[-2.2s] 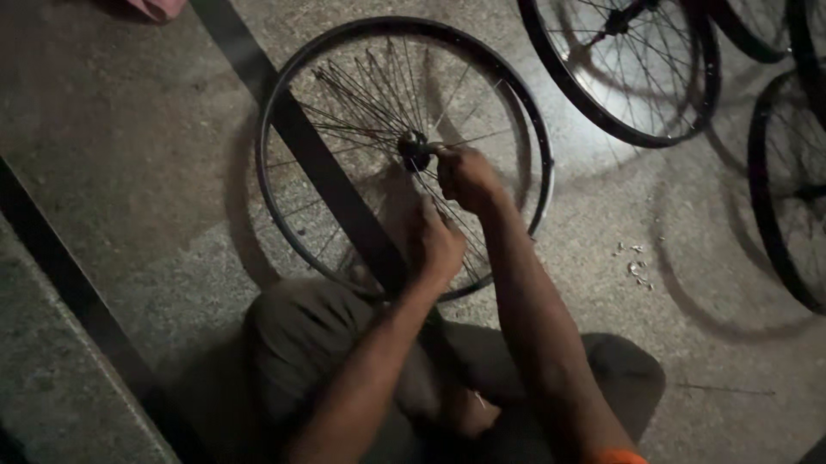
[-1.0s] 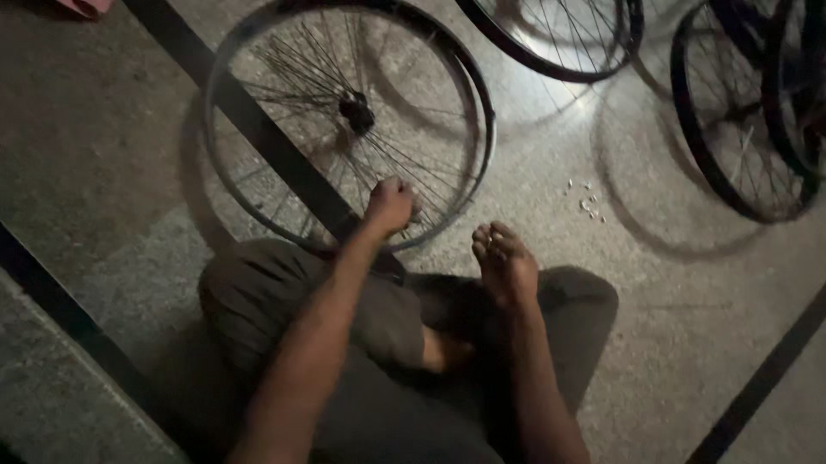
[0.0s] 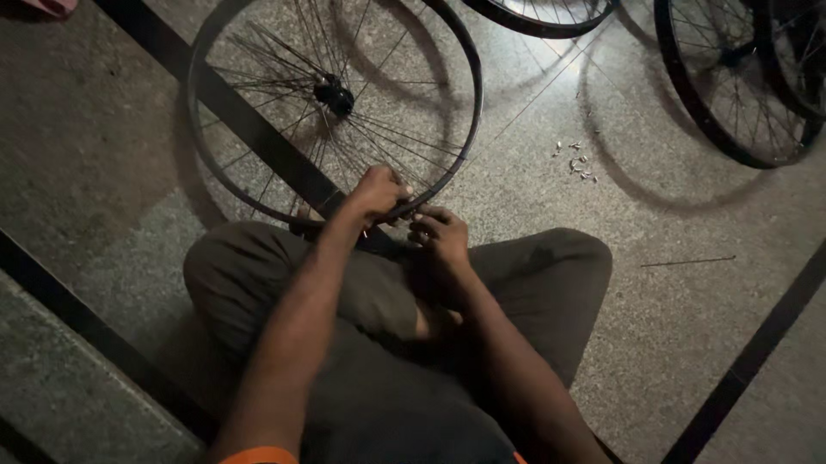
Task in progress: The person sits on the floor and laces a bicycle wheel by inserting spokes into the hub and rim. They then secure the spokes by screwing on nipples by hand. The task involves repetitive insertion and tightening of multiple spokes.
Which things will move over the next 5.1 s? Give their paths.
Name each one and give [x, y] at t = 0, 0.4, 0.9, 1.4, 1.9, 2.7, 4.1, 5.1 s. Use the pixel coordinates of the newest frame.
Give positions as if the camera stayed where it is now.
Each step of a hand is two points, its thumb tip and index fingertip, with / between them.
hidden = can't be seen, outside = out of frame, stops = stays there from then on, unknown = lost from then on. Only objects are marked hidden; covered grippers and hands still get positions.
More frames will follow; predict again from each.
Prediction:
right hand: [422, 215]/[422, 211] [422, 214]/[421, 210] [422, 214]/[421, 209] [422, 214]/[425, 207] [426, 211]/[423, 201] [423, 207]/[418, 206] [465, 198]/[459, 195] [446, 204]/[446, 200]

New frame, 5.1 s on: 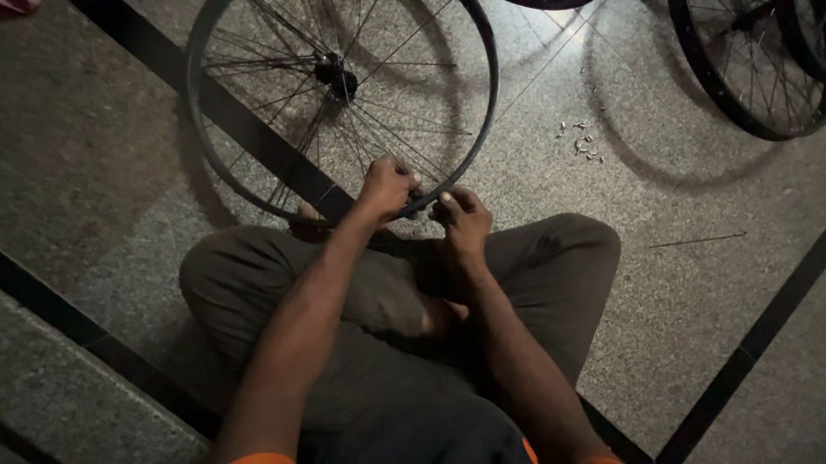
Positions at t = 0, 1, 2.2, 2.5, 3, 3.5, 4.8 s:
left hand: [421, 175]/[412, 178] [420, 173]/[409, 171] [419, 173]/[397, 166] [410, 180]/[399, 173] [421, 186]/[411, 190] [425, 186]/[420, 188] [417, 185]/[409, 192]
right hand: [445, 194]/[445, 190] [437, 200]/[437, 193] [426, 202]/[431, 199] [424, 204]/[430, 202] [426, 200]/[429, 197] stops

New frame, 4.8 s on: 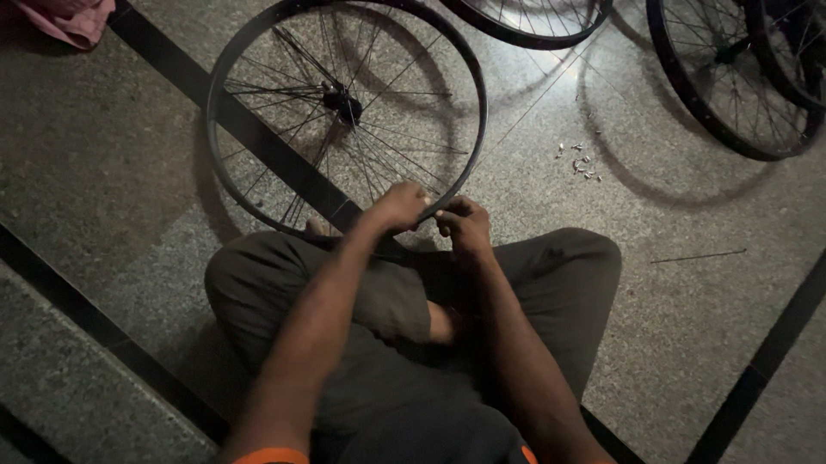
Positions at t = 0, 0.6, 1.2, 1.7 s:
left hand: [427, 204]/[420, 210] [391, 213]/[388, 210] [384, 128]/[385, 131] [392, 140]/[376, 130]
right hand: [439, 213]/[440, 209] [437, 172]/[443, 172] [410, 110]/[414, 109] [393, 106]/[401, 99]

